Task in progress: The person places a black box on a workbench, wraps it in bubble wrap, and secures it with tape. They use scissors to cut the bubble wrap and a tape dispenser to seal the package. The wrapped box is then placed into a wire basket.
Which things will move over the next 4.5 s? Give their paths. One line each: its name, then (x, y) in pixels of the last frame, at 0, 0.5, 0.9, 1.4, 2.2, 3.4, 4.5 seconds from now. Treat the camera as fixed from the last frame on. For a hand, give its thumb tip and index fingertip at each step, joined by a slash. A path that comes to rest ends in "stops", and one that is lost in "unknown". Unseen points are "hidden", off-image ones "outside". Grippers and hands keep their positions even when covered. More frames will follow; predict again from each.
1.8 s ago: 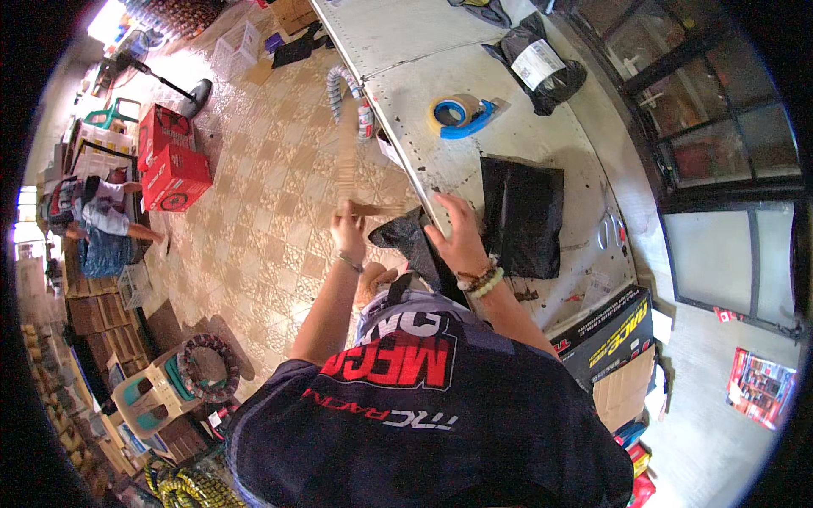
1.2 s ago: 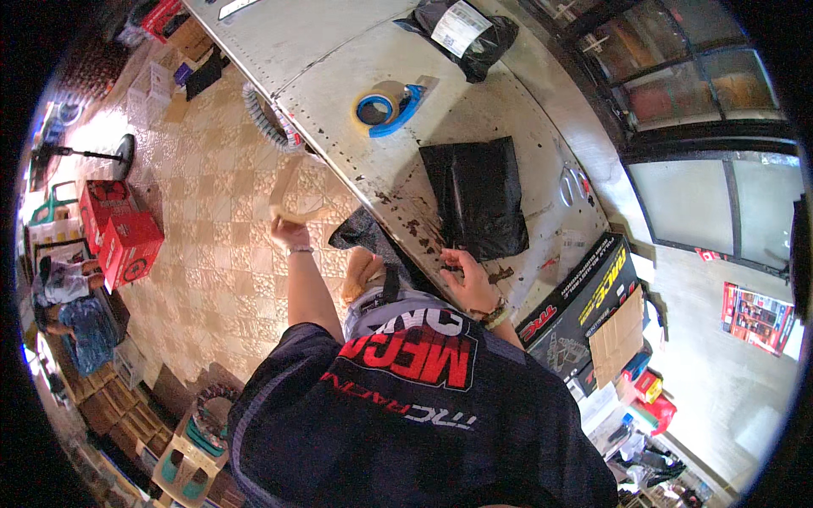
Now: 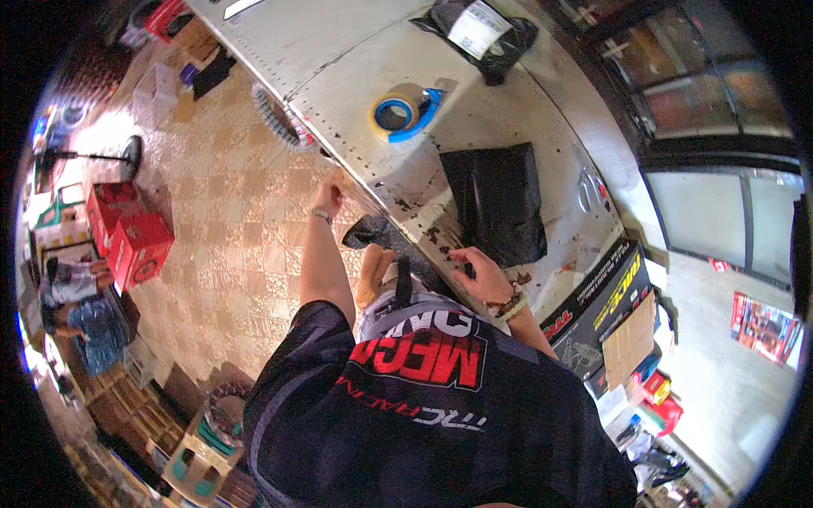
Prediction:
flat black plastic parcel: (494, 203) (492, 204) (490, 201) (467, 202) (491, 224) (483, 225) (483, 225)
white shipping label: hidden (591, 253) (591, 253) (591, 253) (586, 261) (624, 319) (516, 219)
left hand: (336, 181)/(337, 181) (341, 191)/(332, 183) (455, 192)/(460, 187) (474, 177)/(449, 138) (500, 249)/(495, 235) (569, 249)/(587, 237) (462, 225)/(467, 217)
right hand: (455, 274)/(455, 254) (472, 277)/(478, 261) (497, 247)/(512, 227) (590, 233)/(593, 226) (594, 232)/(594, 226) (584, 270)/(588, 263) (531, 206)/(537, 206)

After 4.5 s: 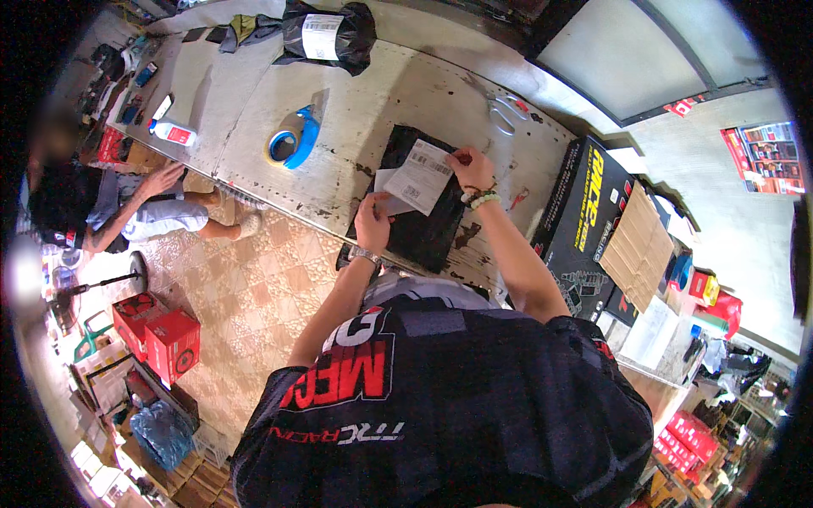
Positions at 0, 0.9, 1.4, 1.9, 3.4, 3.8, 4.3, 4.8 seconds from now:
white label backing paper: (387, 194) (388, 198) (368, 238) (374, 205) (414, 241) (390, 242) (325, 242) hidden
left hand: (383, 207)/(384, 197) (386, 215)/(385, 203) (352, 265)/(348, 253) (359, 216)/(346, 202) (389, 238)/(397, 223) (381, 224)/(391, 228) (317, 236)/(322, 230) (273, 201)/(266, 201)
right hand: (448, 157)/(456, 155) (463, 159)/(473, 154) (411, 182)/(418, 144) (437, 168)/(448, 140) (415, 188)/(417, 158) (412, 187)/(422, 149) (433, 190)/(442, 155) (445, 224)/(461, 192)

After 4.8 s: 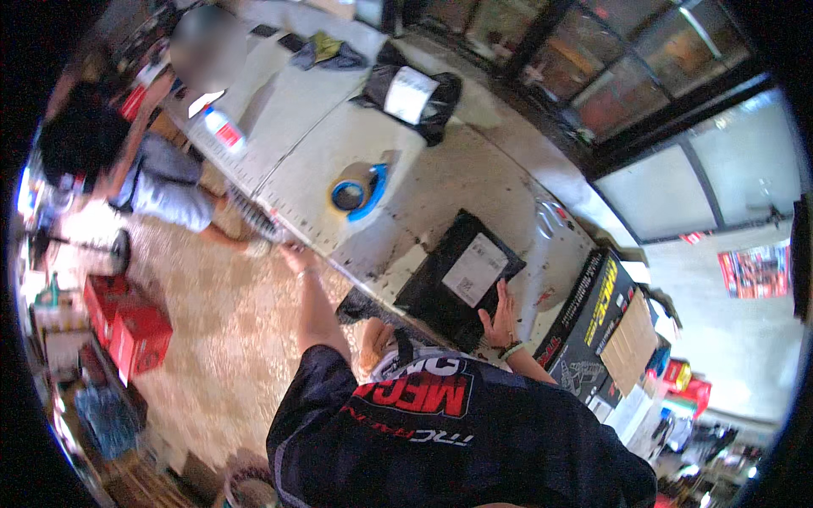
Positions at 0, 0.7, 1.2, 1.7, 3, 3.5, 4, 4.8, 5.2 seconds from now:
blue tape dispenser with tape roll: (356, 192) (356, 192) (356, 192) (356, 192) (356, 192) (356, 192) (356, 192) (458, 132) (597, 335)
flat black plastic parcel: (460, 278) (454, 278) (475, 114) stops
white shipping label: (475, 269) (466, 264) (475, 108) (480, 102) stops
black TRC Racing shock absorber box: (591, 324) (591, 324) (591, 324) (591, 324) (582, 333) (559, 326) (503, 312) (462, 267) (446, 231)
white shipping label: hidden hidden hidden hidden (629, 264) (638, 303) (587, 353) (550, 327) (533, 282)
left hand: (300, 239)/(292, 238) (293, 271)/(277, 269) (289, 272)/(279, 263) (311, 284)/(303, 274) (511, 362)/(510, 343) (502, 314)/(491, 297) (431, 231)/(421, 198) (437, 171)/(437, 152) (575, 337)/(584, 334)
right hand: (481, 309)/(502, 283) (453, 296)/(473, 289) (473, 148)/(500, 141) (493, 177)/(519, 176) (580, 391)/(576, 394) (517, 390)/(514, 385) (504, 368)/(514, 366) (506, 349)/(517, 343) (501, 297)/(513, 287)

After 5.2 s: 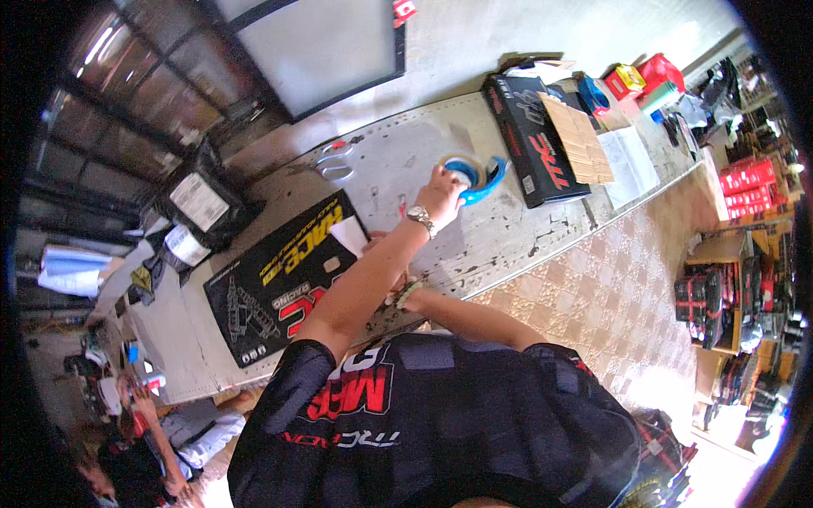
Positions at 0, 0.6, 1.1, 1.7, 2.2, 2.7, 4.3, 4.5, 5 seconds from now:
blue tape dispenser with tape roll: (470, 178) (400, 185) (442, 231) (452, 229) (452, 229) (450, 224) (454, 230) stops
white shipping label: (352, 236) (474, 201) (474, 140) (489, 143) (489, 143) hidden hidden hidden hidden
scissors with grey and red handles: (332, 161) (332, 161) (332, 161) (332, 161) (395, 162) (437, 159) stops
grey and yellow cloth: (145, 278) (145, 278) (145, 278) (145, 278) (145, 278) (145, 278) (367, 251) (353, 297) (234, 347)
left hand: (460, 202)/(463, 190) (398, 206)/(395, 191) (437, 259)/(435, 245) (414, 245)/(414, 229) (294, 318)/(288, 311) (175, 294)/(159, 294) (397, 257)/(384, 229) (386, 302)/(368, 276) (228, 349)/(227, 357)
right hand: (359, 268)/(364, 245) (470, 183)/(477, 174) (457, 161)/(468, 143) (352, 172)/(348, 154) (404, 163)/(405, 155) (442, 208)/(441, 194) (499, 299)/(497, 296) (498, 298)/(497, 296) (488, 295)/(485, 292)

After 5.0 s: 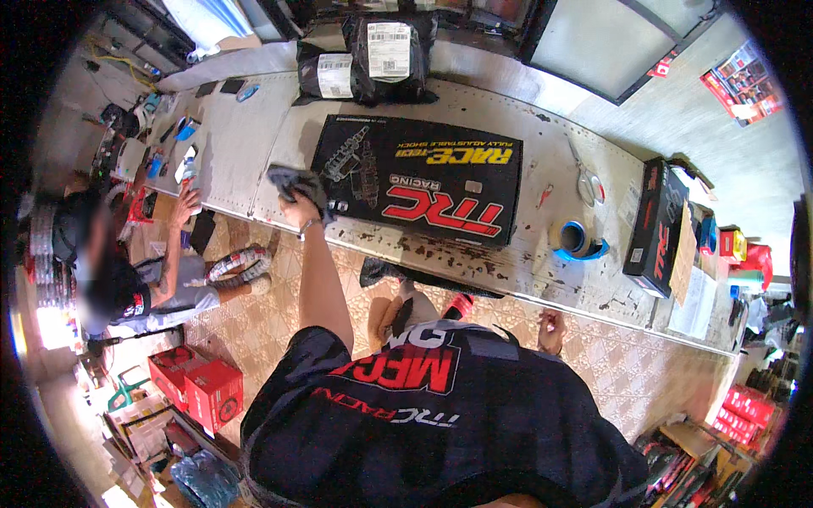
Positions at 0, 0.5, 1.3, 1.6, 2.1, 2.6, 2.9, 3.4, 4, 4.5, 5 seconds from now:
black TRC Racing shock absorber box: (417, 178) (417, 178) (416, 181) (426, 193) (435, 139) (436, 142) (434, 151) (436, 222) (433, 206) (439, 199) (431, 188)
grey and yellow cloth: (300, 189) (284, 81) stops
left hand: (290, 188)/(280, 195) (243, 74)/(232, 85) (316, 212)/(313, 218) (307, 191)/(293, 186) (342, 126)/(306, 121) (356, 146)/(301, 127) (317, 170)/(295, 152) (317, 248)/(323, 238) (318, 230)/(319, 224) (244, 140)/(242, 113) (348, 55)/(353, 57)
right hand: (546, 314)/(546, 310) (539, 291)/(540, 286) (523, 225)/(526, 230) (552, 223)/(556, 222) (526, 155)/(568, 158) (503, 163)/(570, 167) (536, 205)/(565, 194) (510, 266)/(518, 269) (506, 248)/(507, 274) (584, 288)/(578, 262) (534, 257)/(546, 247)

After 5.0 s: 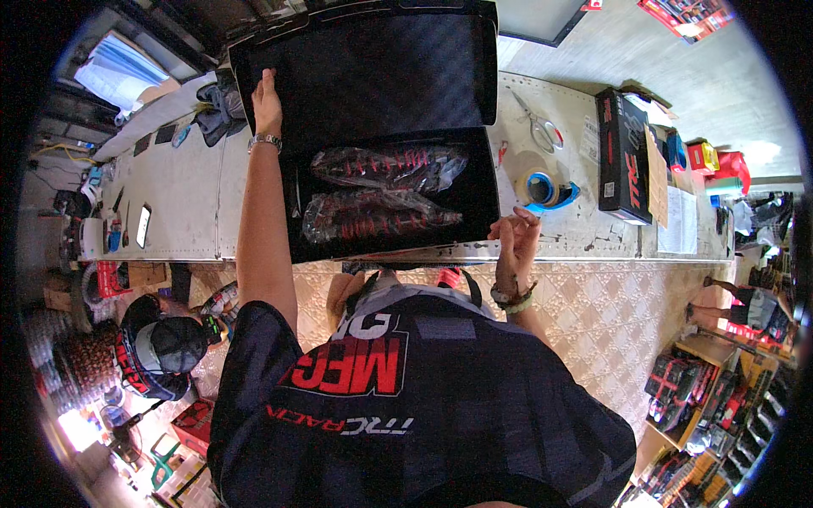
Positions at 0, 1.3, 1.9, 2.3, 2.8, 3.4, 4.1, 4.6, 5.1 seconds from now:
black TRC Racing shock absorber box: (385, 178) (386, 208) (386, 203) (385, 175) (383, 122) (375, 126) (366, 129) stops
left hand: (265, 70)/(271, 71) (282, 236)/(283, 237) (281, 244)/(282, 255) (239, 210)/(251, 228) (314, 136)/(292, 99) (379, 101)/(357, 85) (296, 155)/(261, 156) (302, 151)/(272, 142) (284, 157)/(270, 153)
right hand: (505, 222)/(515, 208) (481, 224)/(497, 213) (489, 234)/(492, 228) (527, 162)/(531, 167) (500, 123)/(519, 110) (447, 136)/(466, 114) (458, 127)/(475, 132) stops

